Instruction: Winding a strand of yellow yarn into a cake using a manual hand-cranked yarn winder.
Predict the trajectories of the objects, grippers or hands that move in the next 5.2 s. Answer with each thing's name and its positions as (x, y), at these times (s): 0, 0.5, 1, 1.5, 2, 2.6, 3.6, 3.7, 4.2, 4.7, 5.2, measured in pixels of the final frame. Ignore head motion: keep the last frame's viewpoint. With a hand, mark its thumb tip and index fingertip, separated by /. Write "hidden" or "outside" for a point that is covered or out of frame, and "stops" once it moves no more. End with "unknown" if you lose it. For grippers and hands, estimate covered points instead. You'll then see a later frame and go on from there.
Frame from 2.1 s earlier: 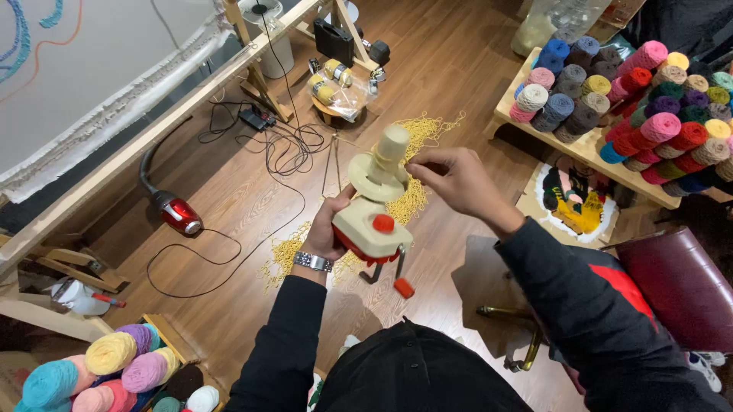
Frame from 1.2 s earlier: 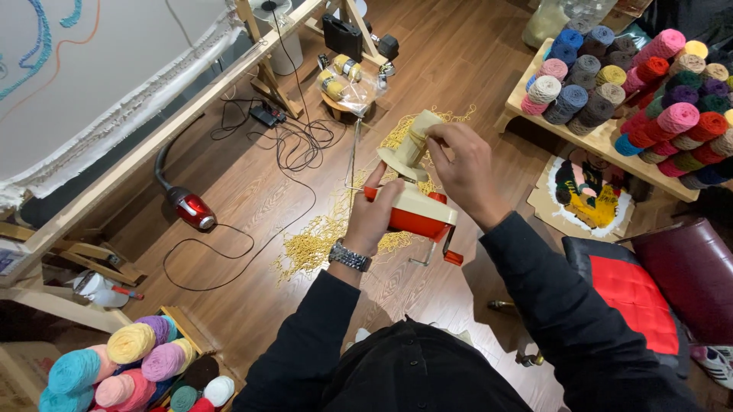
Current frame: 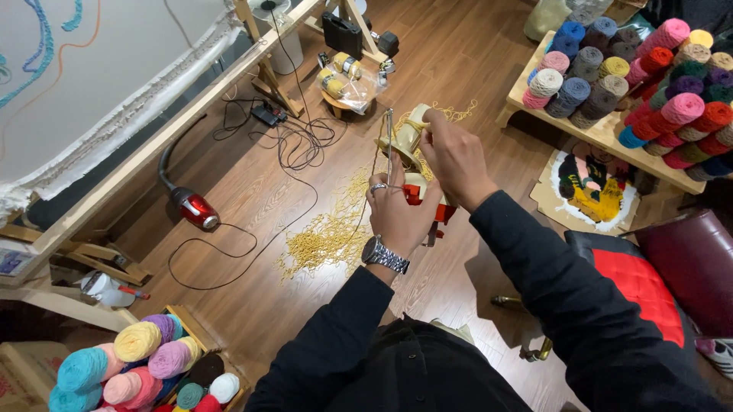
cream and red hand-cranked yarn winder: (415, 183) (419, 183) (418, 180) (422, 181) (425, 182) (424, 186) (447, 186) (450, 176) (431, 117) (411, 102) (419, 87)
yellow yarn: (412, 126) (417, 124) (414, 124) (418, 126) (423, 127) (428, 132) (480, 155) (480, 146) (446, 68) (404, 54) (428, 43)
left hand: (435, 185)/(392, 151) (437, 185)/(393, 151) (434, 185)/(388, 150) (433, 182)/(395, 151) (434, 183)/(396, 153) (424, 186)/(391, 158) (417, 158)/(451, 170) (416, 148)/(452, 159) (406, 103)/(431, 106) (402, 97)/(411, 100) (411, 89)/(409, 87)
right hand: (428, 135)/(427, 124) (430, 128)/(434, 118) (424, 130)/(422, 125) (429, 131)/(432, 129) (431, 124)/(438, 128) (437, 136)/(442, 139) (447, 142)/(427, 125) (445, 137)/(431, 123) (439, 131)/(433, 135) (420, 166)/(427, 178) (439, 122)/(435, 99)

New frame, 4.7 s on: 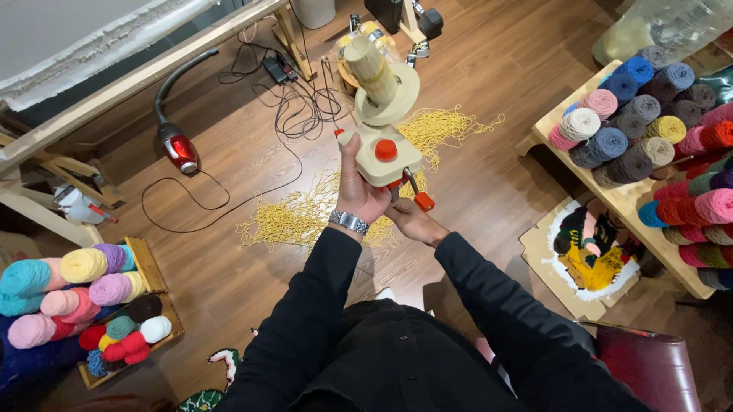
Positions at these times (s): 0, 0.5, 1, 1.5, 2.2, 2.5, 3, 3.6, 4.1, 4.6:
cream and red hand-cranked yarn winder: (380, 135) (381, 126) (354, 115) (328, 105) (304, 109) (304, 123) (312, 133) (318, 136) (326, 110) (325, 103)
yellow yarn: (374, 80) (406, 72) (365, 70) (337, 59) (321, 52) (320, 70) (334, 82) (344, 81) (347, 59) (347, 52)
left hand: (357, 134)/(380, 133) (369, 128)/(379, 118) (343, 119)/(362, 115) (314, 111)/(335, 109) (305, 117)/(307, 119) (303, 132)/(313, 135) (311, 141)/(314, 144) (322, 138)/(324, 143) (323, 116)/(326, 124) (324, 109)/(326, 118)
right hand: (381, 206)/(384, 221) (385, 182)/(401, 143) (350, 162)/(379, 127) (368, 162)/(354, 172) (313, 181)/(312, 166) (352, 143)/(358, 134) (366, 164)/(367, 158) (370, 156)/(372, 151) (383, 141)/(383, 136) (386, 145)/(388, 140)

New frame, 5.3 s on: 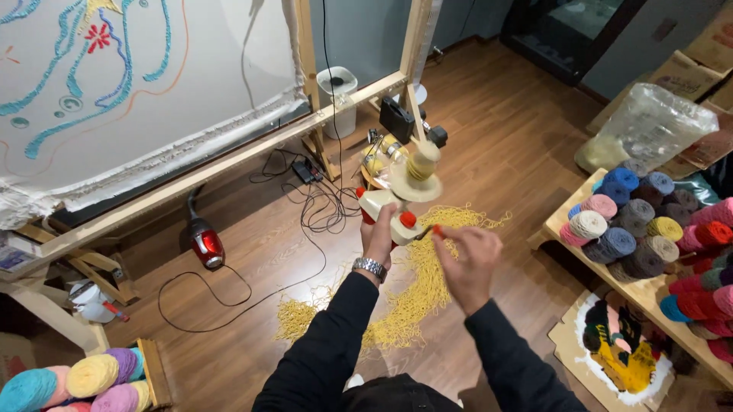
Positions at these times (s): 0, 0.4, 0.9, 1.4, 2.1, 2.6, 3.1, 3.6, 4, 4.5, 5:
cream and red hand-cranked yarn winder: (395, 201) (400, 208) (393, 208) (388, 211) (394, 205) (387, 213) (392, 215) stops
left hand: (398, 207)/(386, 206) (402, 210)/(385, 207) (395, 211)/(382, 209) (390, 214)/(375, 211) (395, 213)/(379, 207) (391, 220)/(376, 212) (394, 220)/(379, 214) (401, 217)/(390, 215) (396, 215)/(387, 214) (390, 221)/(384, 218) (390, 221)/(385, 217)
right hand: (433, 236)/(440, 233) (445, 241)/(453, 235) (440, 239)/(449, 234) (432, 243)/(442, 239) (433, 248)/(441, 245) (434, 250)/(446, 247) (442, 242)/(452, 239) (441, 248)/(449, 245) (404, 283)/(410, 279) (397, 290)/(406, 285) (401, 279)/(410, 275)

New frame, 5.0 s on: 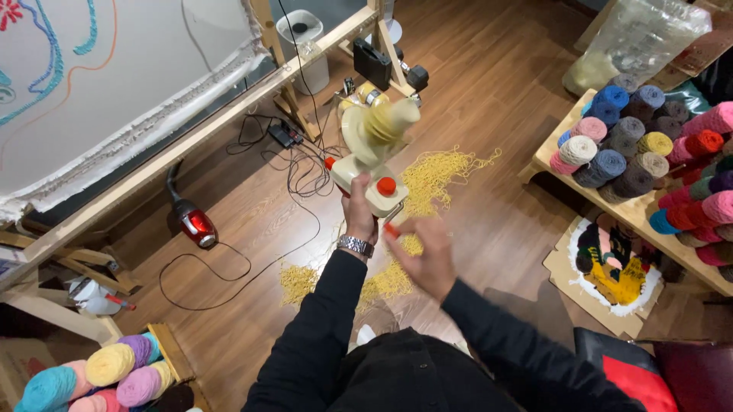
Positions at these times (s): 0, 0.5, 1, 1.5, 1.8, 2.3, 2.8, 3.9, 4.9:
cream and red hand-cranked yarn winder: (370, 169) (376, 182) (369, 177) (378, 178) (382, 173) (381, 178) (383, 177) (386, 177) (375, 177)
yellow yarn: (384, 125) (399, 143) (398, 136) (407, 141) (408, 136) (408, 134) (407, 136) (410, 139) (389, 131)
left hand: (368, 180)/(365, 176) (375, 185)/(364, 181) (377, 183)/(363, 172) (380, 184)/(364, 173) (380, 178)/(368, 171) (387, 183)/(376, 179) (388, 182)/(374, 176) (387, 184)/(373, 177) (378, 183)/(373, 180)
right hand: (385, 238)/(395, 234) (410, 228)/(420, 225) (423, 211)/(436, 210) (423, 202)/(433, 202) (380, 248)/(392, 246) (399, 236)/(412, 233) (426, 215)/(439, 211) (441, 198)/(449, 203) (403, 241)/(406, 242)

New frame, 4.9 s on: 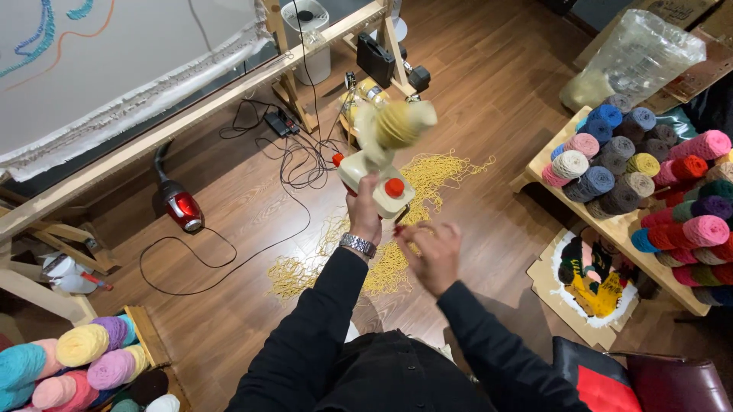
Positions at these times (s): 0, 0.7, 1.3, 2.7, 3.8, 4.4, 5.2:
yellow yarn: (396, 125) (382, 130) (383, 132) (394, 132) (405, 116) (396, 123) (390, 133)
left hand: (381, 177)/(375, 173) (364, 184)/(367, 183) (364, 181)/(360, 176) (374, 182)/(366, 175) (379, 169)/(376, 166) (372, 174)/(371, 171) (371, 183)/(366, 181)
right hand: (401, 237)/(404, 239) (396, 241)/(399, 244) (390, 245)/(392, 244) (425, 208)/(431, 212) (405, 226)/(411, 226) (399, 231)/(405, 231) (421, 214)/(424, 210)

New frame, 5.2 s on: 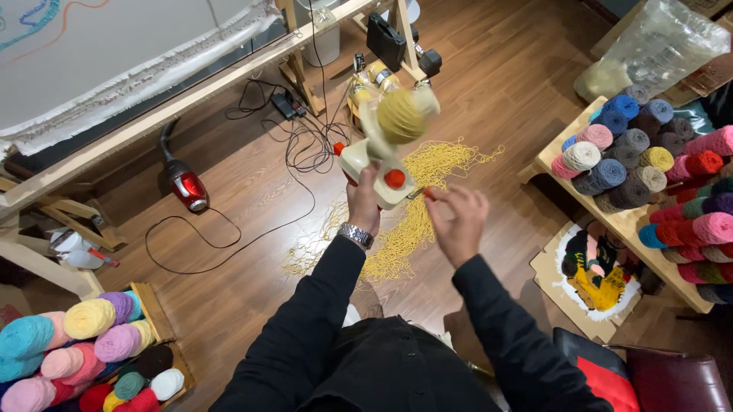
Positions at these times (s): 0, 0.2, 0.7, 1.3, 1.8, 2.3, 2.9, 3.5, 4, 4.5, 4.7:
cream and red hand-cranked yarn winder: (378, 160) (384, 162) (390, 170) (387, 173) (382, 171) (383, 167) (383, 163) (380, 173) (378, 170) (383, 160) (382, 162)
yellow yarn: (401, 116) (407, 118) (414, 131) (416, 135) (408, 134) (413, 131) (411, 121) (410, 135) (403, 130) (407, 113) (406, 118)
left hand: (380, 166)/(375, 165) (381, 167)/(375, 166) (387, 175)/(379, 175) (392, 174)/(377, 171) (386, 176)/(375, 172) (385, 171)/(373, 165) (381, 167)/(375, 165) (385, 175)/(372, 171) (377, 172)/(369, 169) (382, 163)/(376, 160) (383, 166)/(377, 163)
right hand: (429, 200)/(432, 196) (428, 204)/(432, 197) (439, 204)/(445, 199) (434, 205)/(441, 202) (403, 230)/(407, 223) (381, 241)/(386, 235) (380, 236)/(386, 235) (393, 234)/(399, 234) (430, 198)/(436, 190) (408, 219)/(409, 211) (437, 198)/(439, 192)

